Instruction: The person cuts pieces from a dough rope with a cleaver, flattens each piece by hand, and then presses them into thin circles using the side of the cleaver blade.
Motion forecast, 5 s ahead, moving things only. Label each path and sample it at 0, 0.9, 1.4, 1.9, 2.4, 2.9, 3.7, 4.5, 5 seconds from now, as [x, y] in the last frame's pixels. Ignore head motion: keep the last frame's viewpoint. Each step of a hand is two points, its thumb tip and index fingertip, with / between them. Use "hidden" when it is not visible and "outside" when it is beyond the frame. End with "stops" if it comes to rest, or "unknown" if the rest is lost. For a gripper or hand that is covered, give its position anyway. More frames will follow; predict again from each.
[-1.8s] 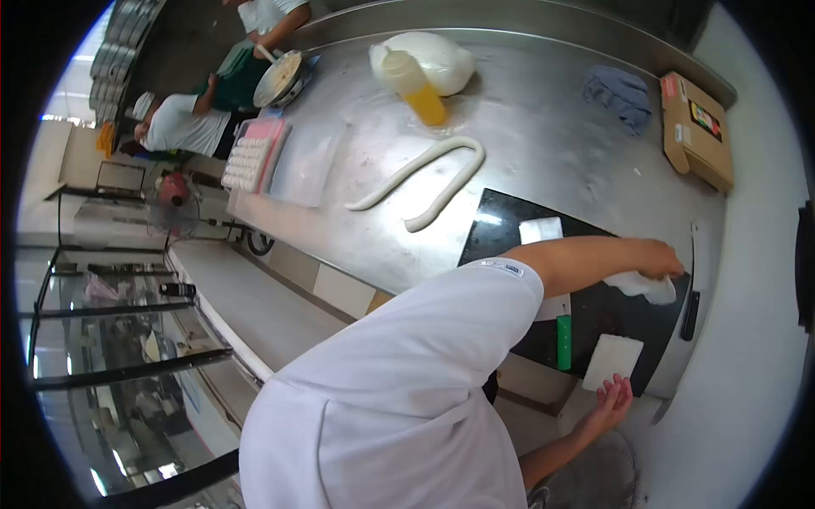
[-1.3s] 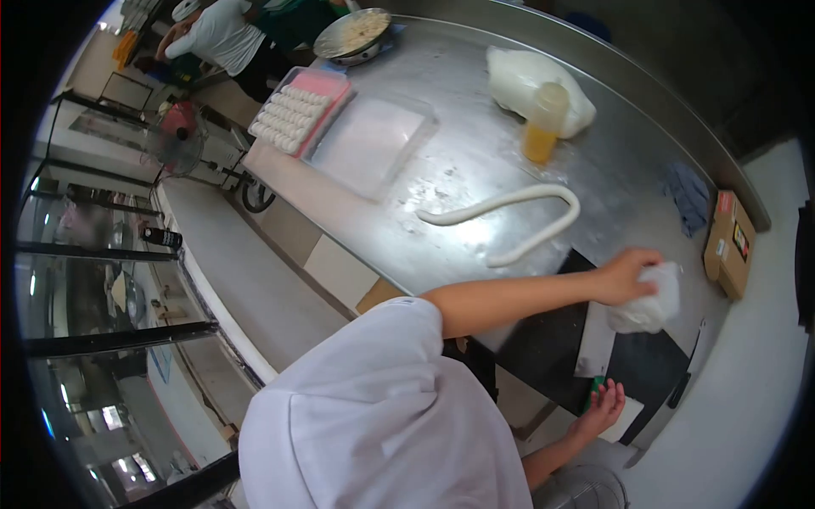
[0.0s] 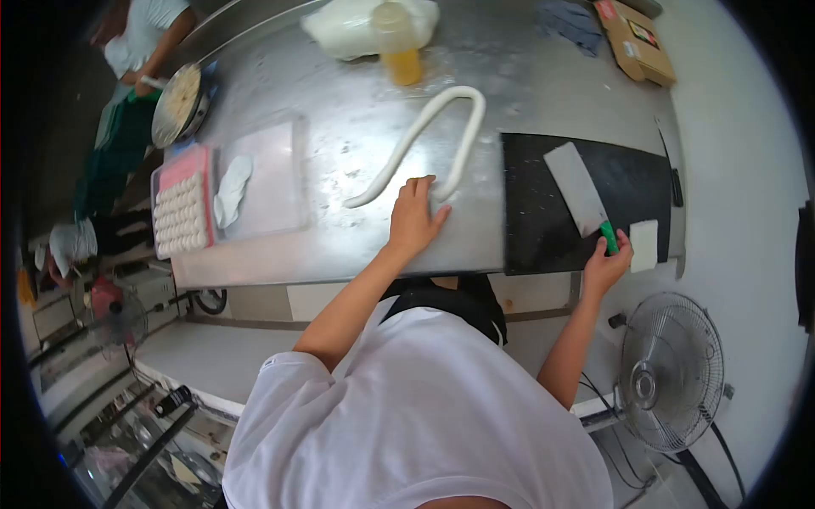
cleaver with green handle: [579, 193] [530, 215] [495, 212] [479, 216] [439, 215] [558, 286] [653, 281] [595, 325] [528, 267]
stack of thin dough wrappers: [233, 191] [233, 191] [236, 84] stops
clear plastic tray: [261, 178] [255, 175] [254, 78] [258, 70] stops
small white dough piece: hidden hidden hidden hidden [408, 192] [517, 234] hidden [559, 245] [559, 245]
left hand: [443, 202]/[431, 175] [278, 213]/[268, 225] [266, 111]/[250, 120] [385, 191]/[393, 178] [402, 197]/[404, 189] [511, 235]/[518, 226] [586, 275]/[601, 232] [598, 253]/[604, 236] [606, 256]/[615, 215]
right hand: [601, 234]/[618, 226] [518, 250]/[524, 254] [474, 253]/[483, 253] [476, 247]/[486, 248] [456, 248]/[464, 248] [531, 313]/[538, 310] [652, 297]/[637, 297] [587, 329]/[572, 339] [540, 286]/[542, 293]

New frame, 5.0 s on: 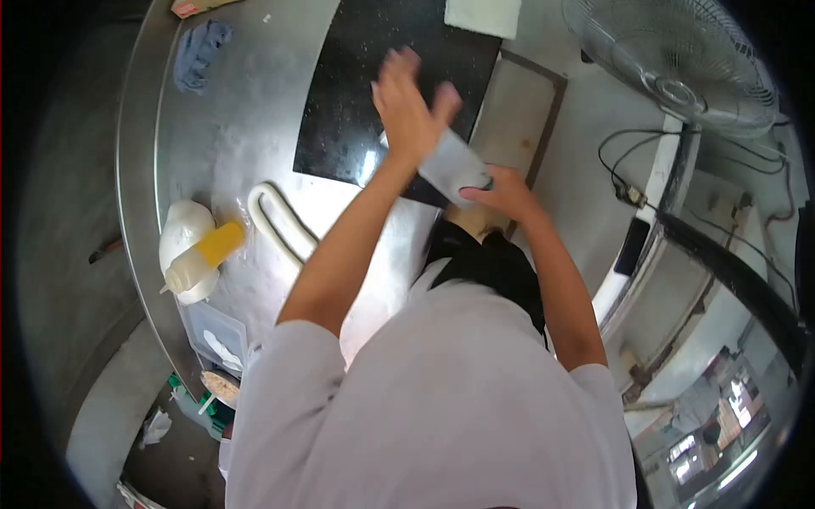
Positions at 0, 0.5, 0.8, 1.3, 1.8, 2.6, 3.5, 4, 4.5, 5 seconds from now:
cleaver with green handle: [453, 168] [440, 104] [446, 107] [455, 96] [446, 103] [450, 104] [474, 223] [433, 166] [459, 129] [475, 98]
small white dough piece: [386, 139] [386, 139] [386, 139] [386, 139] [386, 139] [386, 139] [428, 139] [422, 141] outside outside
left hand: [454, 93]/[404, 58] [464, 102]/[462, 42] [477, 108]/[483, 48] [489, 93]/[474, 29] [476, 96]/[457, 29] [479, 99]/[472, 32] [418, 123]/[435, 115] [424, 122]/[440, 114] outside [307, 95]/[277, 99]
right hand: [466, 184]/[484, 174] [447, 145]/[474, 118] [454, 145]/[479, 121] [471, 134]/[489, 100] [469, 137]/[482, 97] [473, 140]/[487, 103] [494, 262]/[502, 247] [456, 184]/[468, 170] [495, 154]/[503, 148] [504, 124]/[505, 117]

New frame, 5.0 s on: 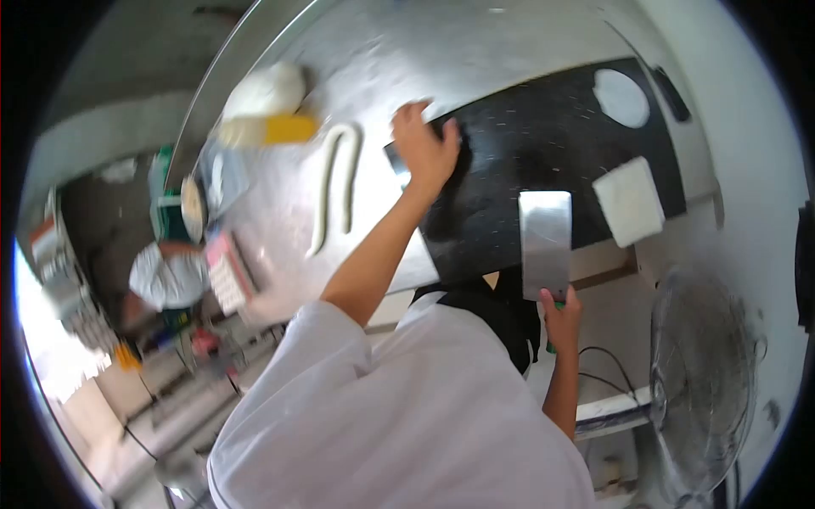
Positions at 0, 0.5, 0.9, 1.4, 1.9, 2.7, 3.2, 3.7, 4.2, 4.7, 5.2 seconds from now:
cleaver with green handle: [546, 249] [514, 232] [506, 226] [453, 197] [560, 297] [630, 217] [626, 273] [497, 278] [519, 233] [517, 236] [503, 254]
long white dough rope: [334, 135] [325, 145] [336, 162] [339, 163] [368, 130] stops
small white dough piece: hidden hidden hidden [426, 176] [482, 243] stops
left hand: [448, 120]/[425, 99] [342, 206]/[336, 206] [435, 184]/[416, 161] [417, 182]/[413, 171] [470, 247]/[476, 235] [529, 275]/[543, 223] [538, 258]/[547, 222] [534, 215]/[531, 151] [542, 249]/[588, 212] [539, 255]/[590, 229] [533, 266]/[576, 231]
right hand: [539, 289]/[547, 282] [509, 271]/[515, 268] [512, 265]/[527, 259] [478, 239]/[490, 221] [525, 326]/[539, 323] [623, 239]/[614, 251] [606, 293]/[587, 304] [483, 310]/[500, 310] [501, 266]/[537, 260] [488, 270]/[528, 260] [499, 283]/[536, 270]

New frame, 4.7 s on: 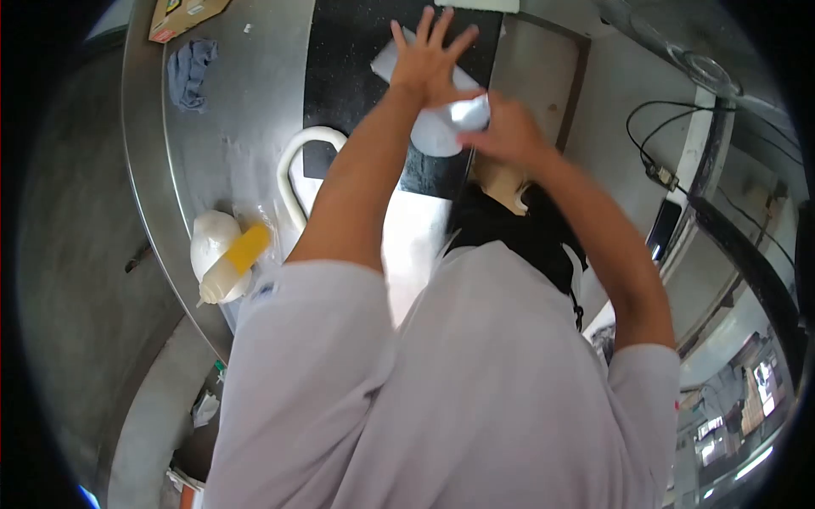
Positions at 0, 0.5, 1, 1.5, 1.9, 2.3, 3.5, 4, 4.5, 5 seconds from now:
cleaver with green handle: [446, 99] [456, 123] [470, 107] [463, 78] [450, 84] hidden [477, 169] [462, 104] [500, 85] [506, 63]
small white dough piece: [437, 136] [437, 136] [437, 136] [437, 136] [437, 136] [437, 136] [408, 110] [374, 42] [386, 49] [375, 25]
left hand: [480, 90]/[476, 27] [489, 102]/[471, 40] [501, 89]/[470, 28] [493, 65]/[455, 3] [471, 75]/[462, 9] unknown
right hand: [463, 146]/[480, 104] [486, 145]/[495, 101] [504, 132]/[501, 89] [486, 110]/[487, 69] [474, 122]/[491, 81] unknown

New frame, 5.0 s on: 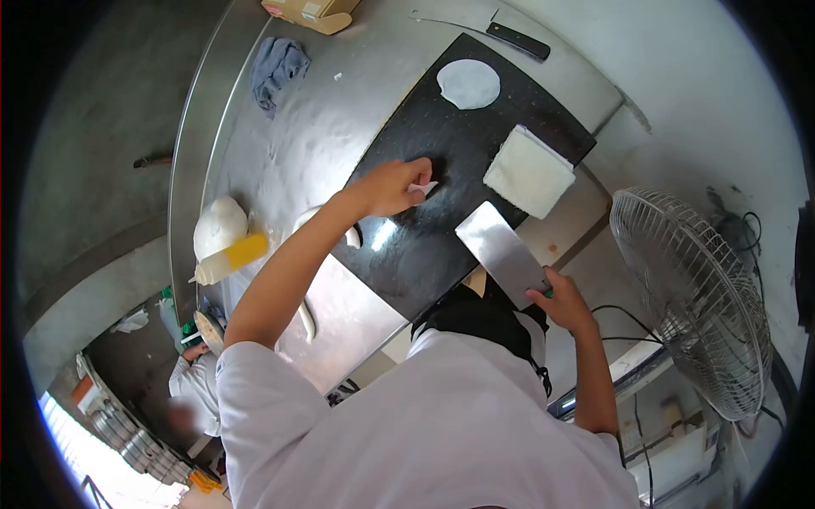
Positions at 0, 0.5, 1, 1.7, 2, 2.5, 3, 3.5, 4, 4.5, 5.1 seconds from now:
cleaver with green handle: [503, 257] [500, 253] [506, 249] [416, 249] [384, 257] [447, 271] [518, 316] [542, 176] [558, 191] [494, 260] [482, 266]
long white dough rope: [301, 224] [301, 224] [287, 260] [296, 263] [299, 266] [306, 250] stops
small white dough piece: [424, 188] [461, 85] stops
small white dough piece: hidden hidden hidden hidden [363, 252] [388, 279] [429, 278] [429, 276] stops
left hand: [419, 192]/[419, 178] [449, 93]/[428, 69] [360, 244]/[334, 242] [366, 264]/[354, 257] [361, 259]/[351, 253] [384, 277]/[377, 272] [431, 274]/[433, 250] [475, 281]/[466, 235] [471, 280]/[458, 242] [270, 376]/[280, 372] [284, 341]/[276, 340]
right hand: [531, 291]/[538, 278] [528, 287]/[540, 277] [524, 283]/[529, 268] [447, 274]/[459, 258] [415, 276]/[420, 260] [451, 310]/[463, 296] [505, 341]/[513, 338] [544, 204]/[551, 213] [546, 217]/[555, 237] [493, 288]/[507, 299] [479, 298]/[493, 304]

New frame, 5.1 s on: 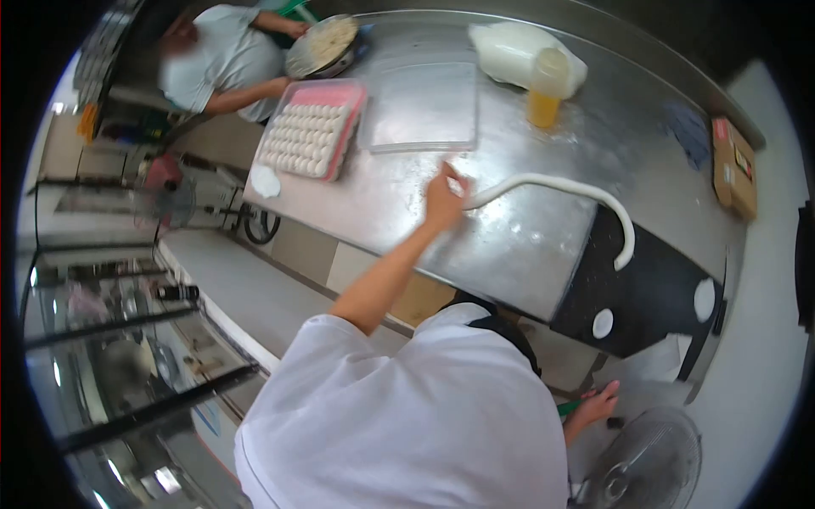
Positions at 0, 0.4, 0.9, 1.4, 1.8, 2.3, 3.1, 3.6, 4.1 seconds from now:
cleaver with green handle: [643, 369] [605, 411] [676, 378] [574, 409] [563, 393] [599, 334] [609, 327] [597, 333] [602, 339]
long white dough rope: [567, 186] [567, 186] [567, 186] [567, 186] [570, 187] [584, 186] stops
left hand: [458, 177]/[455, 165] [641, 334]/[660, 311] [620, 355]/[647, 329] [629, 349]/[649, 329] [618, 258]/[632, 263] [602, 353]/[636, 339] [610, 348]/[645, 352] [594, 351]/[625, 364] [599, 357]/[635, 361]
right hand: [618, 378]/[603, 385] [588, 417]/[574, 421] [659, 384]/[648, 383] [578, 405]/[563, 409] [551, 389]/[540, 399] [574, 354]/[592, 361] [588, 341]/[601, 353] [574, 347]/[597, 357] [579, 355]/[601, 363]

